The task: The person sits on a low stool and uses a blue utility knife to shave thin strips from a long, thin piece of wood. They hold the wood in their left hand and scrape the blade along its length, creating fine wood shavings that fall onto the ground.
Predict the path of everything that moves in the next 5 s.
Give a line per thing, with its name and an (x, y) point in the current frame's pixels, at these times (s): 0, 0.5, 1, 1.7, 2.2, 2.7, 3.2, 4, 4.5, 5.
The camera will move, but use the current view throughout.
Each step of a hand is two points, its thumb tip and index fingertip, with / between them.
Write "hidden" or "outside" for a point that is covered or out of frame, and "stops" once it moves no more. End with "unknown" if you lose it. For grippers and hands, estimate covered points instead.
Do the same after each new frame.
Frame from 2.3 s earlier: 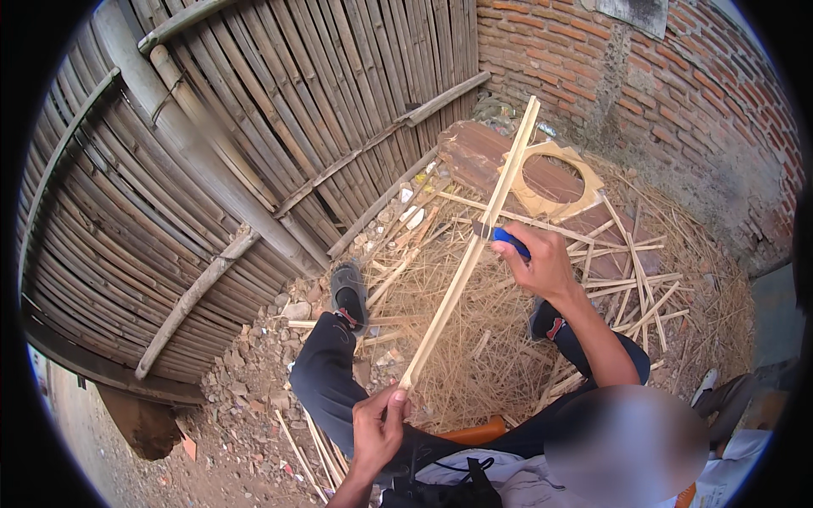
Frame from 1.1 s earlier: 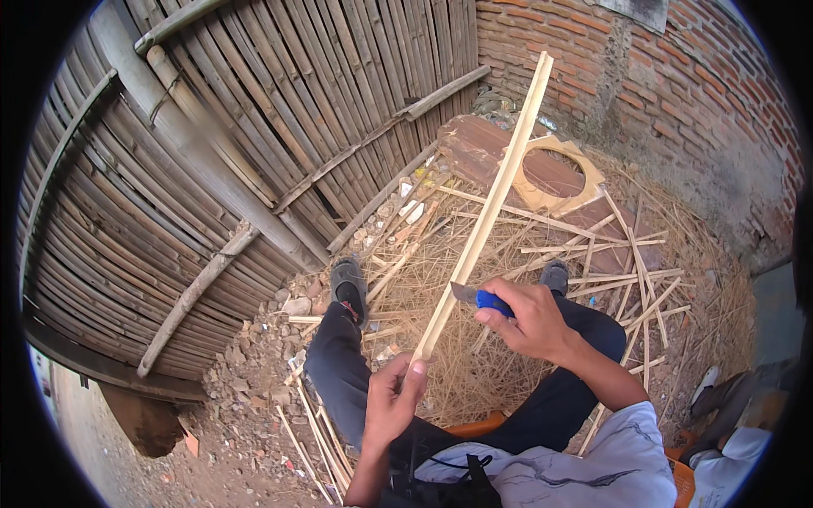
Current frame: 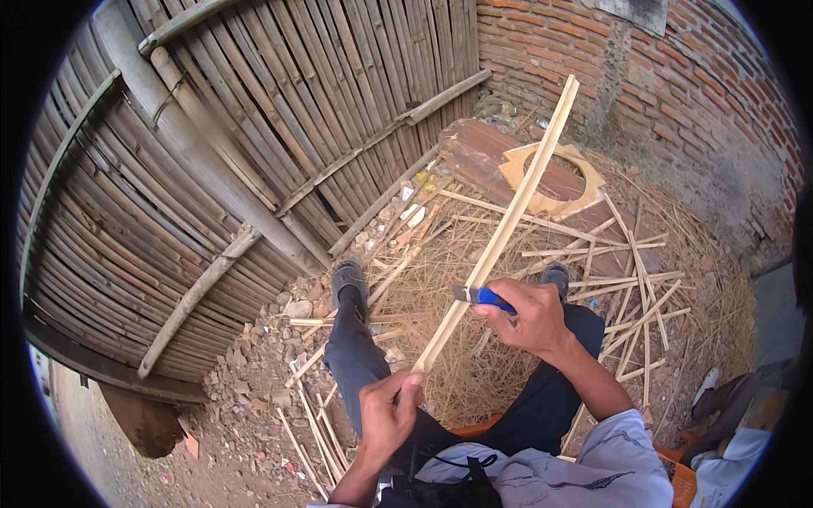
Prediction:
long pale wooden strip: (488, 259) (453, 305) (409, 294) (483, 235) (481, 241) (489, 278) (486, 264) (493, 312) (433, 319) (429, 272)
blue utility knife: (489, 298) (550, 170) (534, 202) (457, 342) (460, 335) (541, 232) (515, 250) (469, 273) (469, 276) (533, 197)
left hand: (417, 372)/(420, 384) (384, 402)/(394, 409) (367, 390)/(370, 386) (430, 357)/(437, 376) (425, 359)/(431, 386) (415, 390)/(432, 401) (425, 368)/(427, 359) (466, 338)/(461, 340) (432, 333)/(424, 334) (417, 343)/(422, 362)
right hand: (476, 309)/(489, 293) (545, 167)/(551, 177) (520, 212)/(532, 205) (452, 359)/(459, 332) (452, 352)/(462, 328) (527, 242)/(529, 240) (490, 259)/(485, 266) (468, 283)/(477, 282) (462, 287)/(474, 283) (523, 195)/(527, 200)

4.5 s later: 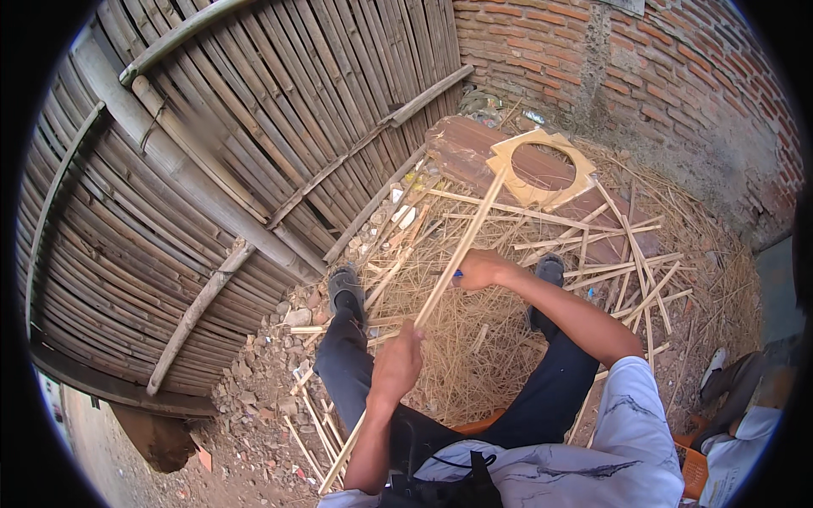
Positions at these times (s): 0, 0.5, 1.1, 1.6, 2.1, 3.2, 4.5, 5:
long pale wooden strip: (422, 320) (411, 275) (415, 265) (419, 263) (420, 267) (388, 331) (421, 278) (423, 278)
blue utility knife: (459, 274) (514, 191) (437, 318) (431, 319) (438, 297) (501, 208) (437, 309) (430, 312)
left hand: (421, 334)/(415, 335) (403, 345)/(411, 363) (430, 337)/(419, 343) (425, 321)/(419, 338) (415, 328)/(414, 355) (383, 380)/(386, 389) (414, 336)/(421, 318) (417, 332)/(420, 319)
right hand: (452, 285)/(465, 281) (503, 189)/(510, 194) (436, 328)/(443, 312) (431, 328)/(438, 312) (435, 312)/(444, 294) (481, 217)/(485, 215) (430, 325)/(440, 304) (427, 329)/(435, 306)

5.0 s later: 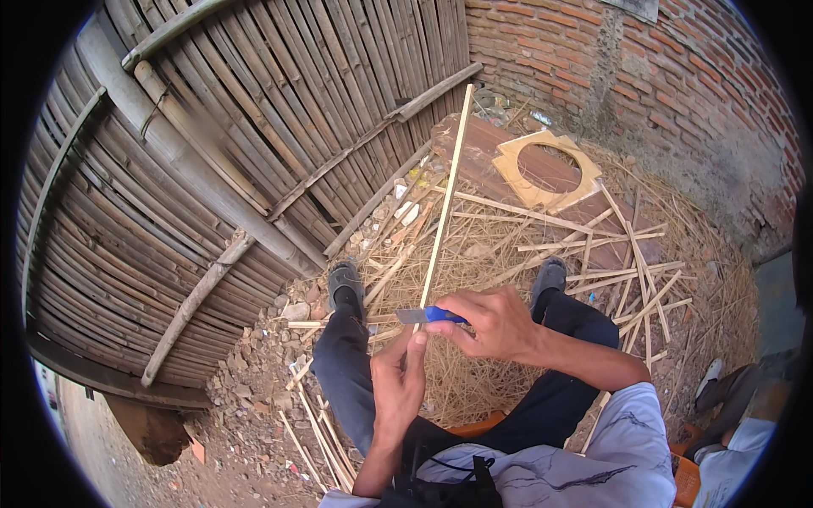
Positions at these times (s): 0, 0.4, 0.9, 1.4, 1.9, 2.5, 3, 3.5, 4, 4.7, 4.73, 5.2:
long pale wooden strip: (429, 279) (426, 301) (420, 340) (394, 325) (415, 282) (428, 275) (433, 271) (426, 291) (403, 344) (427, 277) (427, 277) (432, 342)
blue utility knife: (436, 315) (461, 271) (504, 206) (531, 213) (478, 290) (467, 292) (438, 324) (444, 313) (531, 194) (433, 327) (435, 326) (555, 169)
left hand: (422, 335)/(424, 321) (415, 350)/(411, 330) (405, 372)/(407, 365) (389, 359)/(385, 342) (403, 343)/(408, 323) (418, 343)/(416, 320) (424, 339)/(426, 335) (418, 352)/(415, 334) (397, 382)/(394, 371) (426, 346)/(417, 327) (425, 345)/(417, 327) (414, 389)/(407, 372)
right hand: (433, 332)/(441, 308) (453, 284)/(463, 268) (488, 210)/(497, 204) (526, 212)/(538, 214) (480, 298)/(492, 289) (458, 304)/(466, 281) (434, 340)/(444, 314) (441, 327)/(451, 304) (519, 196)/(523, 195) (432, 339)/(439, 319) (433, 339)/(440, 318) (542, 172)/(544, 175)

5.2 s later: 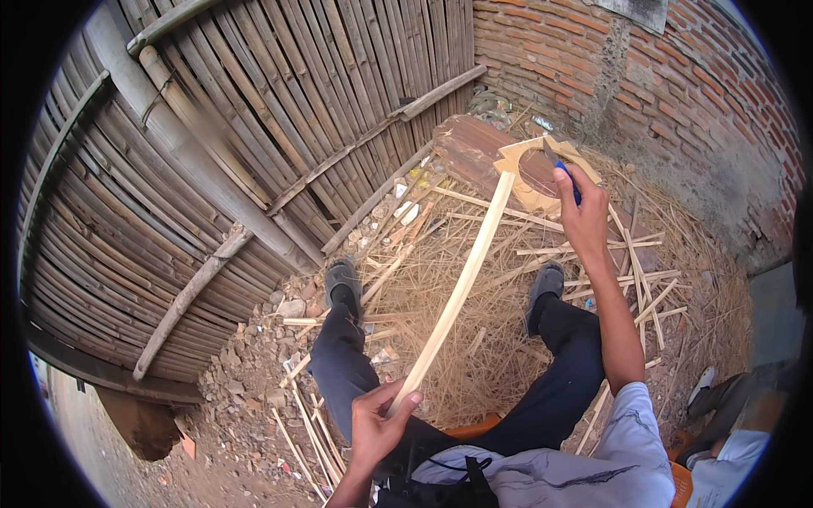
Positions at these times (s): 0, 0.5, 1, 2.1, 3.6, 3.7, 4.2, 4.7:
long pale wooden strip: (434, 343) (390, 318) (416, 281) (435, 337) (425, 348) (414, 342) (432, 271) (430, 275)
blue utility knife: (564, 175) (474, 264) (440, 329) (568, 181) (553, 180) (531, 212) (439, 321) (440, 320)
left hand: (415, 390)/(409, 373) (391, 368)/(389, 357) (417, 353)/(410, 334) (416, 384)/(414, 372) (406, 393)/(402, 381) (403, 385)/(397, 373) (424, 344)/(411, 322) (422, 350)/(410, 330)
right hand: (552, 177)/(553, 181) (474, 273)/(474, 255) (446, 337)/(446, 316) (547, 186)/(553, 177) (537, 188)/(543, 176) (516, 217)/(520, 204) (443, 331)/(448, 311) (446, 328)/(452, 309)

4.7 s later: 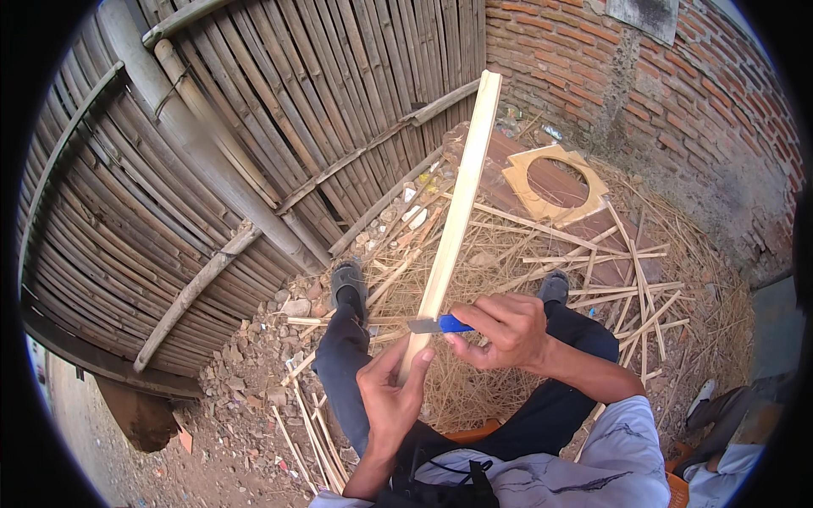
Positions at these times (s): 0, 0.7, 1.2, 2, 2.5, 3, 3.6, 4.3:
long pale wooden strip: (438, 279) (430, 291) (434, 313) (433, 332) (431, 335) (424, 343) (384, 352) (398, 369)
blue utility knife: (447, 324) (454, 310) (504, 242) (527, 208) (518, 216) (505, 228) (522, 216) (498, 257)
left hand: (428, 352)/(416, 333) (416, 363)/(406, 345) (417, 379)/(410, 363) (418, 389)/(412, 378) (440, 332)/(442, 317) (429, 335)/(442, 330) (390, 344)/(389, 335) (410, 359)/(410, 354)
right hand: (452, 332)/(459, 313) (454, 321)/(462, 300) (492, 256)/(500, 239) (514, 211)/(523, 197) (510, 221)/(517, 207) (496, 236)/(504, 220) (501, 226)/(494, 225) (485, 262)/(483, 258)

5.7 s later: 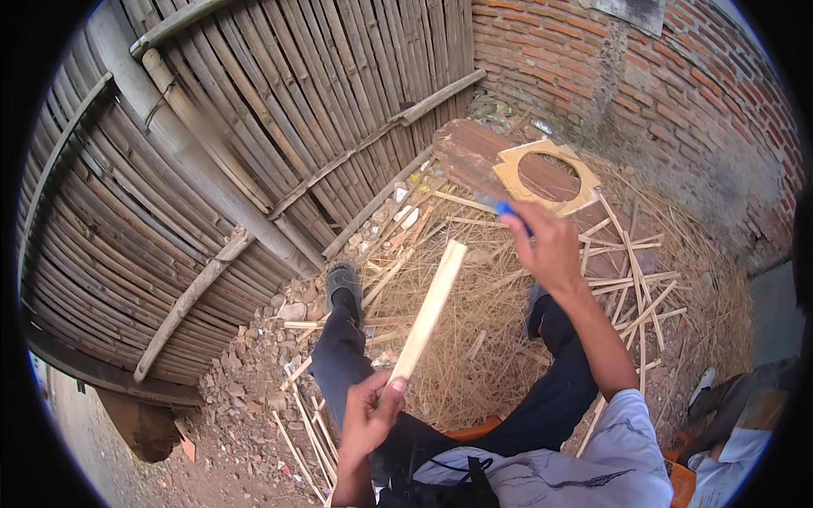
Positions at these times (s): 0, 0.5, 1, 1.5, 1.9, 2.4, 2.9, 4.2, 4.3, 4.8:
long pale wooden strip: (396, 384) (398, 372) (419, 353) (413, 378) (414, 355) (415, 344) (410, 350) (428, 353) (429, 353) (436, 341)
blue utility knife: (509, 213) (470, 285) (450, 314) (532, 206) (456, 308) (445, 314) (461, 298) (483, 271) (487, 270) (510, 242)
left hand: (401, 379)/(412, 379) (396, 367)/(414, 376) (421, 354)/(426, 363) (419, 371)/(415, 376) (423, 353)/(417, 358) (425, 344)/(416, 346) (413, 349)/(417, 359) (441, 351)/(433, 350) (447, 352)/(437, 348) (415, 394)/(418, 382)
right hand: (508, 228)/(514, 216) (466, 294)/(472, 272) (450, 328)/(456, 301) (520, 214)/(526, 204) (456, 319)/(463, 296) (452, 319)/(460, 296) (460, 307)/(467, 285) (457, 293)/(445, 280) (460, 287)/(445, 280) (488, 250)/(474, 246)

